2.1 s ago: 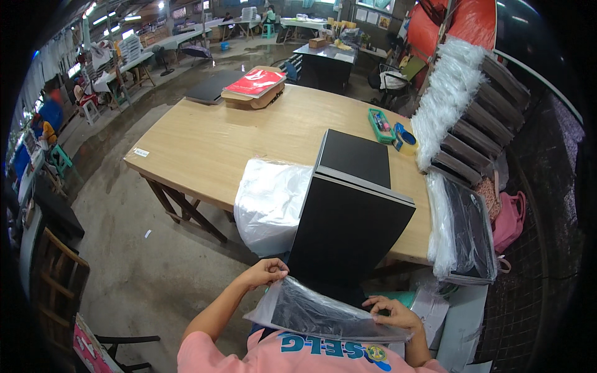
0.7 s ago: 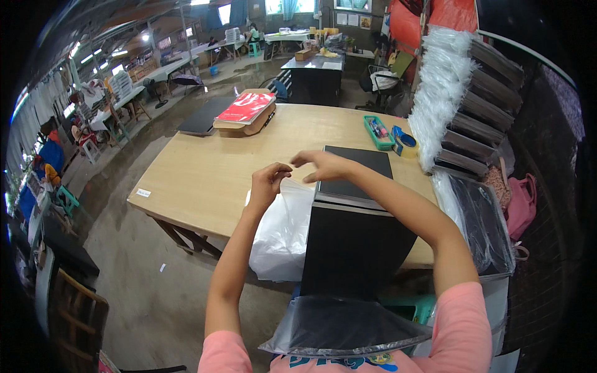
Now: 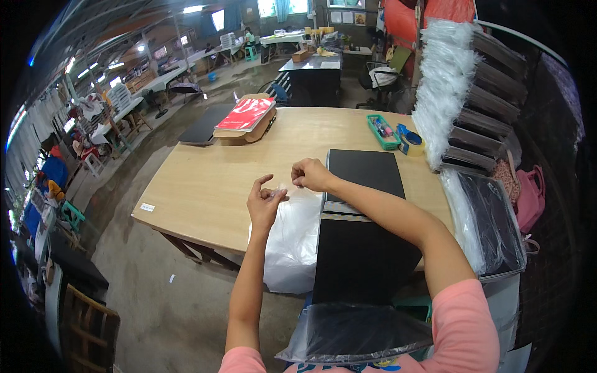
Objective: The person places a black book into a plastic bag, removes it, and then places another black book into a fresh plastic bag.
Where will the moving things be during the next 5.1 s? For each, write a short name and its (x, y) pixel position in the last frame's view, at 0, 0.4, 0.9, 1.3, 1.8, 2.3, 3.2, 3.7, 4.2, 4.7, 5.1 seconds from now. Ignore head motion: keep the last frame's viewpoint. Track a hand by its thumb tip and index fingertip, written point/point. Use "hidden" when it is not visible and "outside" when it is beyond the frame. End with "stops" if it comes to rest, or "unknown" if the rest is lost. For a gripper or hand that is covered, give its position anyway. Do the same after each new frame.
clear plastic bag: (291, 235) (290, 233) (269, 244) (338, 306) (386, 254) (370, 307) (365, 338) stops
clear plastic bag: hidden hidden hidden (298, 234) (298, 234) (298, 234) (297, 250) (289, 238) (270, 280) (345, 335) (385, 269)
black and white board: (362, 261) (362, 261) (362, 261) (362, 261) (377, 271) (370, 308) (367, 339) stops
black and white board: hidden hidden hidden hidden hidden (382, 278) (382, 278) (382, 278) (382, 278) (382, 278) (368, 284)
left hand: (286, 191)/(274, 176) (288, 185)/(288, 188) (233, 227)/(255, 226) (277, 322)/(306, 310) (320, 249)/(330, 227) (301, 294)/(307, 298) (282, 207)/(283, 202) (280, 184)/(280, 190) (224, 248)/(247, 243) (252, 315)/(278, 290) (321, 256)/(326, 240)
right hand: (297, 182)/(299, 179) (294, 192)/(297, 187) (317, 258)/(314, 266) (431, 317)/(421, 323) (441, 245)/(440, 230) (425, 302)/(418, 303) (405, 296)/(404, 288) (297, 190)/(296, 181) (351, 291)/(345, 291) (443, 318)/(429, 324) (442, 240)/(441, 239)

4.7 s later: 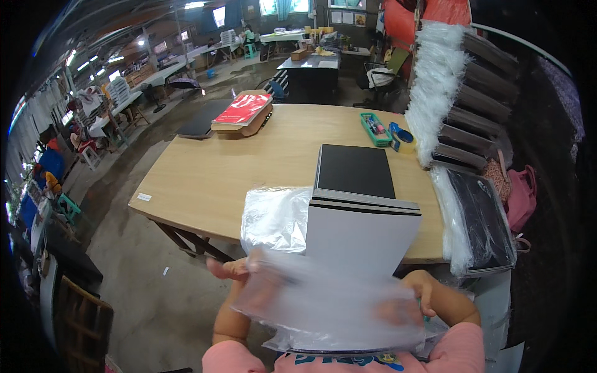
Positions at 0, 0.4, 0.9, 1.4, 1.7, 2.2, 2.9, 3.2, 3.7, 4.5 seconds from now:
clear plastic bag: (326, 300) (368, 246) (353, 318) stops
clear plastic bag: (275, 219) (275, 219) (275, 219) (275, 219) (278, 232) (285, 216) (292, 213) (291, 213) (337, 252) (370, 251)
black and white board: (358, 244) (353, 264) (355, 320) stops
black and white board: hidden hidden (359, 249) (359, 249) (359, 249) (359, 249) (359, 249) (359, 249) (359, 249) (359, 266)
left hand: (242, 291)/(268, 267) (310, 239)/(315, 225) (298, 285)/(301, 289) (265, 217)/(263, 207) (265, 190)/(269, 185) (282, 173)/(275, 160) (288, 177)/(274, 153) (282, 168)/(297, 184) (282, 283)/(288, 279) (303, 246)/(313, 237)
right hand: (429, 303)/(415, 309) (429, 230)/(428, 229) (396, 305)/(392, 306) (379, 300)/(384, 298) (382, 276)/(388, 264) (293, 178)/(293, 173) (294, 166)/(294, 165) (290, 164)/(289, 160) (393, 251)/(392, 260) (427, 242)/(427, 234)

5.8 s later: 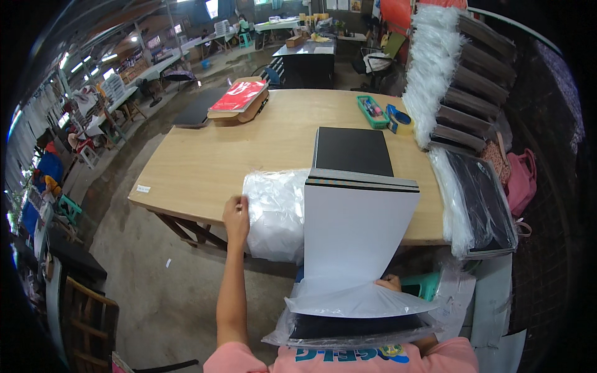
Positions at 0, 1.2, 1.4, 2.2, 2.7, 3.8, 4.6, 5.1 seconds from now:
clear plastic bag: (356, 300) (338, 290) (338, 290) (338, 290) (338, 290) hidden hidden hidden
clear plastic bag: (275, 214) (274, 211) (278, 209) (363, 239) (366, 226) (348, 303) (398, 292) (398, 292)
clear plastic bag: hidden hidden hidden (308, 192) (308, 192) (308, 192) (280, 197) (278, 249)
black and white board: (356, 300) (338, 290) (338, 290) (338, 290) (338, 290) hidden hidden hidden
black and white board: (354, 233) (354, 233) (354, 233) (354, 233) (354, 233) (348, 303) (398, 292) (398, 292)
left hand: (246, 197)/(242, 198) (275, 158)/(267, 146) (283, 157)/(290, 161) (290, 263)/(312, 242) (303, 224)/(305, 201) (268, 221)/(253, 208) (269, 169)/(262, 164) (210, 234)/(225, 220)
right hand: (377, 282)/(381, 284) (288, 152)/(288, 150) (286, 150)/(284, 146) (421, 250)/(406, 253) (421, 234)/(418, 230) (382, 283)/(384, 284) (287, 153)/(286, 149) (362, 280)/(352, 282)

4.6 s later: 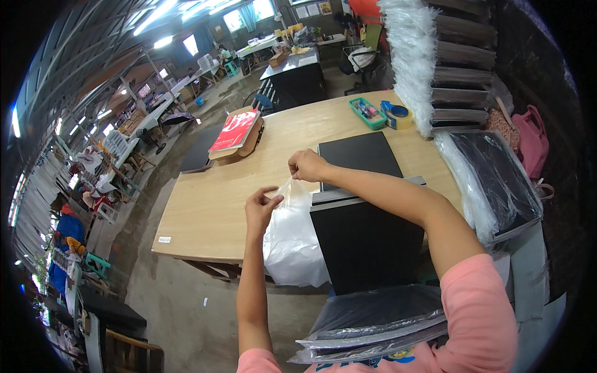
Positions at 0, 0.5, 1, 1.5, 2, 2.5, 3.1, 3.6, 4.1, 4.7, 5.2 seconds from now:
clear plastic bag: (292, 233) (285, 300) (384, 282) (394, 252) (391, 267) (384, 313) (383, 299) stops
clear plastic bag: hidden (297, 228) (297, 228) (297, 228) (297, 228) (297, 228) (313, 235) (303, 233) (302, 230) (263, 279) (391, 289)
black and white board: (368, 247) (368, 247) (368, 247) (368, 247) (382, 270) (383, 313) (383, 299) stops
left hand: (282, 198)/(275, 195) (233, 277)/(246, 261) (309, 264)/(323, 242) (308, 252)/(309, 243) (317, 263)/(321, 270) (338, 299)/(339, 298) (294, 193)/(275, 182) (291, 196)/(284, 195) (288, 188)/(274, 174) (199, 270)/(231, 258) (316, 292)/(332, 278)
right hand: (297, 178)/(295, 173) (384, 306)/(376, 306) (447, 281)/(433, 280) (442, 240)/(437, 239) (444, 246)/(441, 243) (426, 289)/(426, 288) (426, 258)/(432, 243) (312, 197)/(297, 189) (297, 181)/(295, 179) (305, 293)/(308, 292) (418, 220)/(391, 259)

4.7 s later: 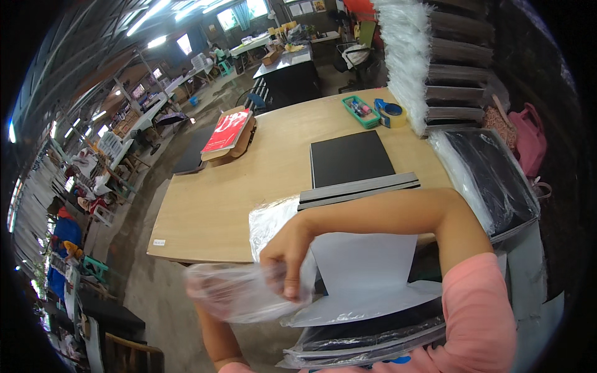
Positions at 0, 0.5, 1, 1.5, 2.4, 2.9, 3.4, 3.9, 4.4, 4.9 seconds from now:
clear plastic bag: (247, 291) (377, 301) (375, 295) (384, 277) (379, 333) (372, 332) stops
clear plastic bag: (271, 226) (271, 226) (271, 226) (271, 226) (271, 226) (271, 226) (271, 226) (271, 226) (276, 252) (289, 237)
black and white board: (364, 256) (364, 256) (364, 256) (380, 271) (379, 329) (372, 332) stops
black and white board: hidden hidden hidden (370, 220) (370, 220) (372, 239) (385, 233) (365, 248) stops
stack of black and white boards: (358, 189) (358, 189) (358, 189) (358, 189) (358, 189) (368, 178) (390, 179) (373, 193) stops
left hand: (188, 280)/(219, 266) (305, 298)/(321, 284) (272, 255)/(291, 267) (309, 260)/(313, 268) (324, 357)/(334, 353) (331, 291)/(324, 276) (339, 289)/(330, 278) (238, 220)/(232, 218) (263, 211)/(262, 210) (266, 203)/(255, 192)
right hand: (292, 301)/(295, 299) (405, 227)/(379, 265) (449, 274)/(441, 279) (439, 254)/(438, 256) (427, 320)/(417, 318) (414, 276)/(414, 255) (412, 273)/(417, 257) (388, 265)/(384, 240) (296, 208)/(297, 197) (284, 186)/(280, 180)

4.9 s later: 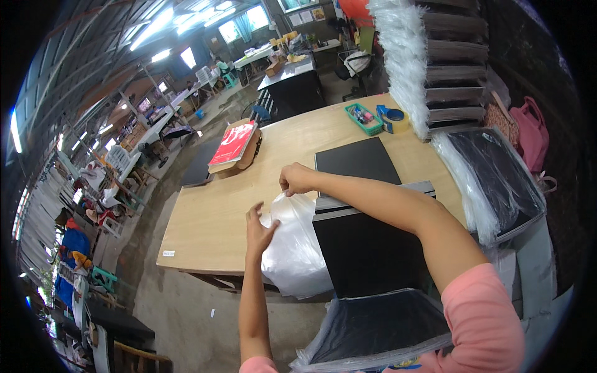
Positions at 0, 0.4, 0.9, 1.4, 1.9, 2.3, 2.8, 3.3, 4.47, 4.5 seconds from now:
clear plastic bag: (294, 244) (293, 242) (268, 265) (335, 300) (381, 251) (387, 277) (383, 280) (382, 325) (375, 324) (375, 324)
black and white board: (371, 256) (371, 256) (371, 256) (371, 256) (380, 264) (386, 280) (385, 285) (382, 325) stops
left hand: (273, 212)/(262, 202) (276, 201)/(265, 190) (229, 250)/(248, 251) (287, 294)/(309, 289) (311, 255)/(318, 232) (308, 274)/(323, 255) (318, 279)/(323, 283) (333, 304)/(332, 307) (276, 204)/(267, 201) (277, 203)/(266, 198)
right hand: (290, 196)/(286, 190) (286, 190)/(285, 186) (281, 266)/(292, 273) (442, 298)/(427, 315) (445, 212)/(442, 201) (449, 247)/(445, 235) (443, 255)/(437, 253) (421, 296)/(422, 296) (286, 206)/(284, 200) (285, 205)/(284, 200)

